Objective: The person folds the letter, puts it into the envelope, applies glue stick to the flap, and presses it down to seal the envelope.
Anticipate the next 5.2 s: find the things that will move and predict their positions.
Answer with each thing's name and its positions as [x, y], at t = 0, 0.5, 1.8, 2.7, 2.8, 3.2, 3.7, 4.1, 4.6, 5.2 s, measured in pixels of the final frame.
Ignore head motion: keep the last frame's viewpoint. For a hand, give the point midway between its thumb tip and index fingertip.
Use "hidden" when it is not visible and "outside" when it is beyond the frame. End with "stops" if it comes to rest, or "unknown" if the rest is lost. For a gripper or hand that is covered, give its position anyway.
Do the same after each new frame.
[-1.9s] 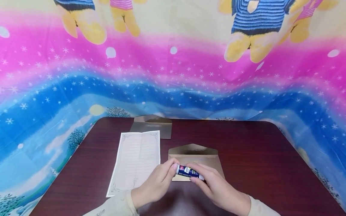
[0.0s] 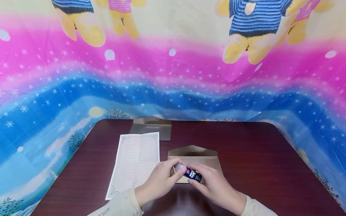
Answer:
glue stick: [190, 173] [196, 172] [231, 154] [248, 153] stops
left hand: [188, 170] [189, 167] [189, 174] [189, 177] [188, 177] [188, 178] [188, 179] [188, 179] [188, 180] [186, 175]
right hand: [189, 175] [195, 173] [231, 155] [249, 156] [249, 156] [250, 156] [249, 155] [249, 155] [249, 155] [249, 150]

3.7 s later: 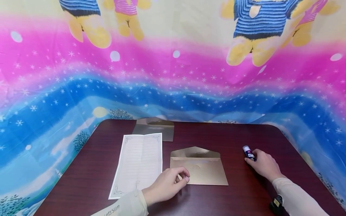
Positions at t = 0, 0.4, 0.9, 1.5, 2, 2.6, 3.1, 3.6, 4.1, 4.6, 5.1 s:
left hand: [191, 180] [191, 180] [191, 181] [188, 176] [177, 152] [179, 155] [182, 159] [183, 160] [184, 163] [185, 164] [186, 166]
right hand: [253, 158] [252, 158] [252, 157] [252, 152] [240, 146] [217, 156] [213, 159] [213, 162] [212, 164] [211, 167] [207, 167]

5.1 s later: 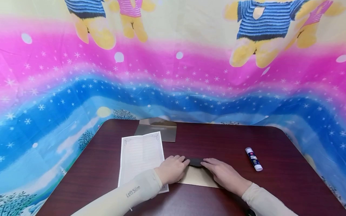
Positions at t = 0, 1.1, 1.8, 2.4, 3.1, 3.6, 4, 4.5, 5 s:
left hand: [188, 167] [202, 174] [192, 173] [188, 173] [187, 173] [186, 172] [186, 172] [186, 171] [184, 169]
right hand: [209, 168] [204, 174] [205, 176] [204, 175] [191, 173] [202, 174] [212, 174] [218, 175] [219, 171]

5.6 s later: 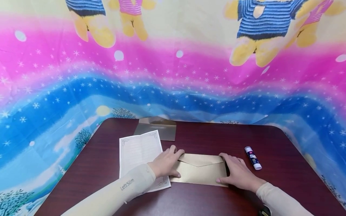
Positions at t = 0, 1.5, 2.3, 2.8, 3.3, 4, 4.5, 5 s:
gold envelope: [200, 169] [201, 154] [198, 141] [200, 134] stops
left hand: [184, 165] [183, 156] [178, 144] [177, 136] [179, 134] [182, 136] [181, 134] [183, 133]
right hand: [219, 167] [229, 149] [225, 151] [225, 144] [225, 139] [225, 138] [224, 137] [221, 135]

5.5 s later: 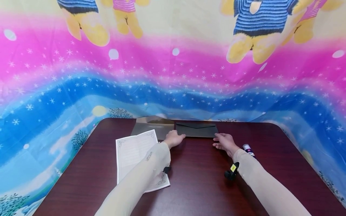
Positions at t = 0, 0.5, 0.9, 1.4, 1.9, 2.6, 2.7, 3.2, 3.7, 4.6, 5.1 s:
left hand: [182, 133] [185, 139] [185, 141] [185, 135] [189, 136] [190, 140] [189, 141] [187, 143] [178, 144] [143, 136] [120, 137]
right hand: [219, 134] [220, 136] [220, 136] [220, 137] [220, 136] [216, 139] [216, 139] [210, 143] [200, 148] [179, 160] [178, 161]

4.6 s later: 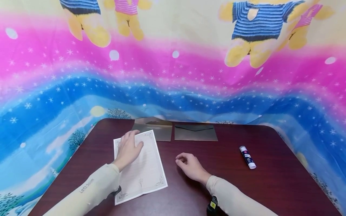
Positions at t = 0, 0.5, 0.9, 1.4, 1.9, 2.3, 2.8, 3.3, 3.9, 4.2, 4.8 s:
white letter paper: [137, 163] [137, 163] [137, 163] [133, 167] [146, 165] [157, 163] [168, 154] [176, 154] [181, 154] [184, 165] [187, 175]
left hand: [142, 136] [119, 137] [114, 143] [120, 144] [130, 139] [139, 138] [153, 145] [161, 149] [165, 151] [165, 155] [165, 160]
right hand: [178, 161] [176, 162] [175, 161] [176, 160] [175, 155] [178, 159] [188, 151] [194, 152] [201, 152] [205, 155] [201, 157]

